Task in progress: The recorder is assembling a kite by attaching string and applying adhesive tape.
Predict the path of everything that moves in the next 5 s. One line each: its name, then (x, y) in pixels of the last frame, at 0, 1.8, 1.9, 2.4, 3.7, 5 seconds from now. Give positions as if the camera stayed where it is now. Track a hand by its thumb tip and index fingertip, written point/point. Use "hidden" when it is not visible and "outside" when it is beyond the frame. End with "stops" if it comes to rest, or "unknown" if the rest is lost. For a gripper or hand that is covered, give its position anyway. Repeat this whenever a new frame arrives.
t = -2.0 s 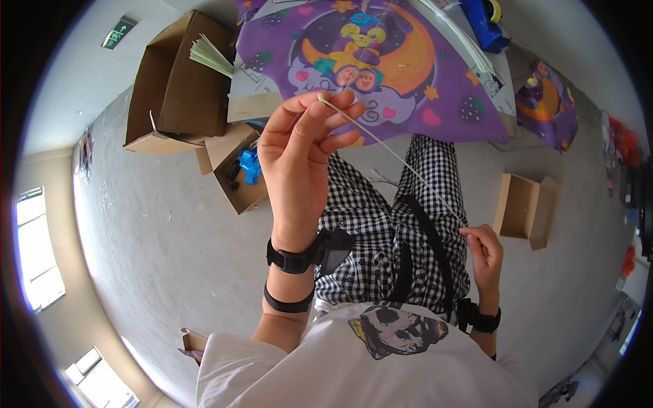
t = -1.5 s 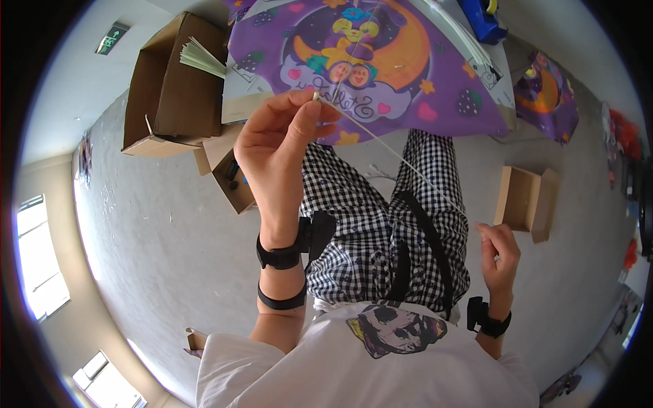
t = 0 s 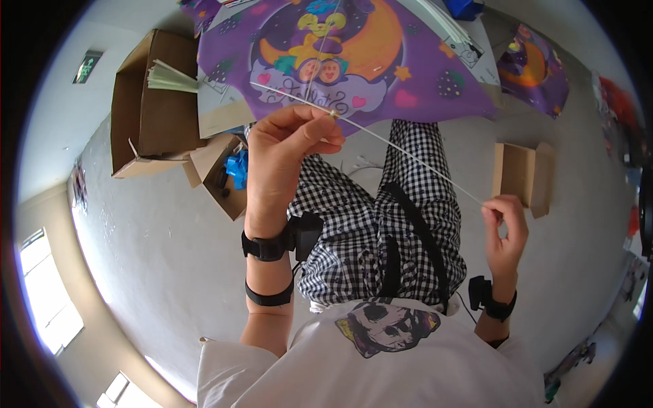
thin white kite rod with small connector: (371, 134) (430, 48) (429, 48) (428, 50) (433, 51) (442, 58)
left hand: (323, 118)/(330, 118) (396, 41)/(398, 38) stops
right hand: (486, 205)/(487, 205) (469, 89)/(471, 86) (469, 90)/(472, 86) (436, 64)/(444, 59) (451, 74)/(459, 71) (459, 84)/(467, 81)

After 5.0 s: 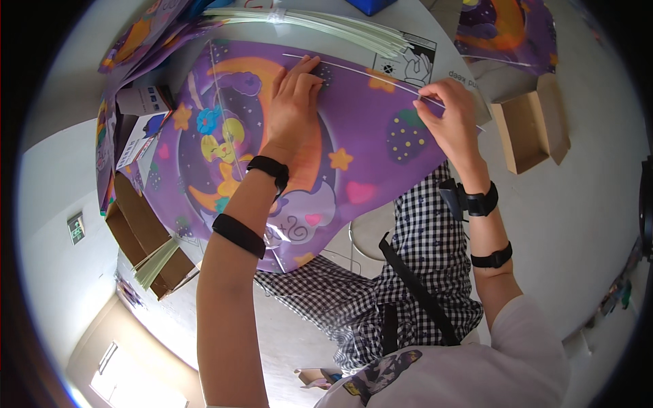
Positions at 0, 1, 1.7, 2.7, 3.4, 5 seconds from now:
thin white kite rod with small connector: (383, 79) (389, 83) (389, 83) (377, 82) (375, 84) (367, 82)
left hand: (316, 83)/(318, 81) (316, 81)/(316, 81) (313, 81)/(316, 80) (286, 85)/(289, 84) (286, 86)/(289, 85) (293, 87)/(295, 86)
right hand: (419, 101)/(427, 95) (397, 98)/(407, 92) (383, 89)/(393, 87) (359, 86)/(364, 81) (359, 88)/(364, 84) (366, 87)/(370, 82)

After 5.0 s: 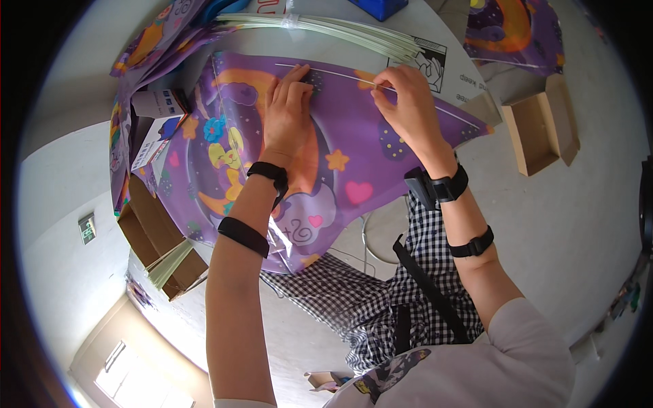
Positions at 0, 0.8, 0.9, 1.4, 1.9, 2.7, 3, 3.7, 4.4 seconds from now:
long strip of clear tape: hidden hidden hidden hidden hidden hidden hidden outside (466, 117)
left hand: (307, 90)/(309, 89) (306, 90)/(307, 90) (306, 90)/(307, 90) (306, 90)/(308, 89) (307, 90)/(309, 88) (226, 140)/(223, 133) (215, 153)/(213, 145) (270, 303)/(269, 257) (334, 65)/(351, 71)
right hand: (378, 90)/(382, 85) (375, 89)/(381, 84) (375, 89)/(380, 84) (375, 90)/(381, 84) (375, 91)/(382, 76) (437, 98)/(443, 79) outside outside (564, 176)/(567, 187)

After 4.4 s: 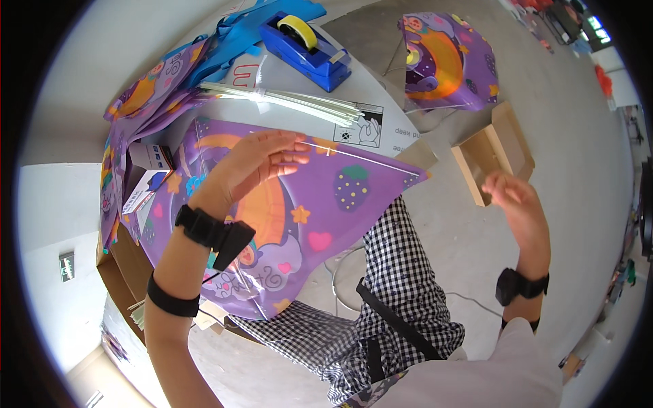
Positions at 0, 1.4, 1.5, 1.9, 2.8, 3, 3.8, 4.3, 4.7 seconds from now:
long strip of clear tape: (393, 163) (380, 156) (358, 165) (326, 164) (331, 155) stops
left hand: (291, 135)/(305, 139) (241, 79)/(254, 64) (206, 103)/(220, 82) (198, 139)/(206, 119) (213, 125)/(214, 124) (218, 121)/(218, 121) (235, 126)/(231, 124) stops
right hand: (490, 189)/(496, 198) (462, 224)/(464, 223) (449, 221)/(451, 219) (431, 210)/(434, 200) (434, 195)/(433, 194) (426, 191)/(426, 183) (422, 175)/(433, 170) stops

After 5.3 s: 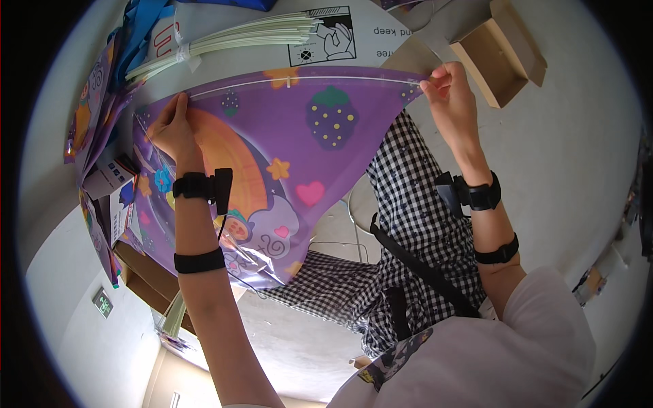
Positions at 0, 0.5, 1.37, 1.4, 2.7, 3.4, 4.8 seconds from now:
long strip of clear tape: (296, 79) (296, 77) (286, 81) (290, 80) (295, 78) (296, 77) (321, 67)
left hand: (183, 95)/(178, 93) (185, 93)/(179, 94) (178, 98)/(156, 100) (177, 97)/(153, 98) (308, 121)/(306, 77) (299, 119)/(271, 72) (220, 119)/(194, 88)
right hand: (423, 81)/(435, 73) (422, 80)/(434, 72) (417, 81)/(429, 75) (419, 81)/(431, 75) (423, 78)/(429, 84) (363, 80)/(365, 78) (332, 97)/(309, 80)

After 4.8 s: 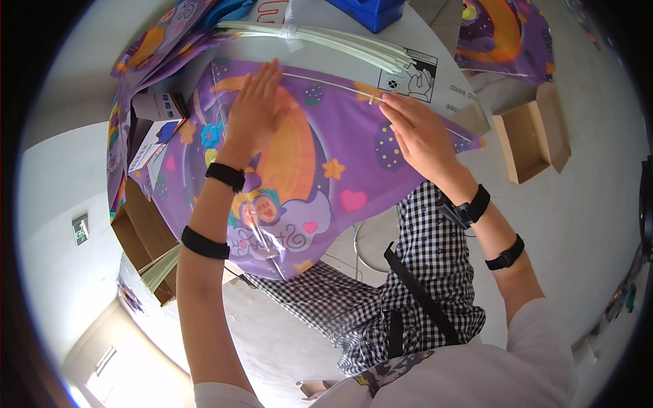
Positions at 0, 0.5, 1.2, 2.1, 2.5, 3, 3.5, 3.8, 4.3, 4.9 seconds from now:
short piece of clear tape: hidden hidden hidden hidden outside outside (404, 13) (399, 50) (388, 139) (378, 131)
left hand: (292, 105)/(281, 67) (278, 98)/(266, 69) (368, 136)/(372, 97) (372, 143)/(379, 105) (373, 140)/(381, 103) unknown
right hand: (397, 127)/(386, 106) (409, 137)/(401, 116) (433, 157)/(429, 128) outside outside outside/(398, 2) (397, 11)/(395, 14) (411, 39)/(397, 30) (401, 153)/(392, 142) (443, 126)/(423, 90)

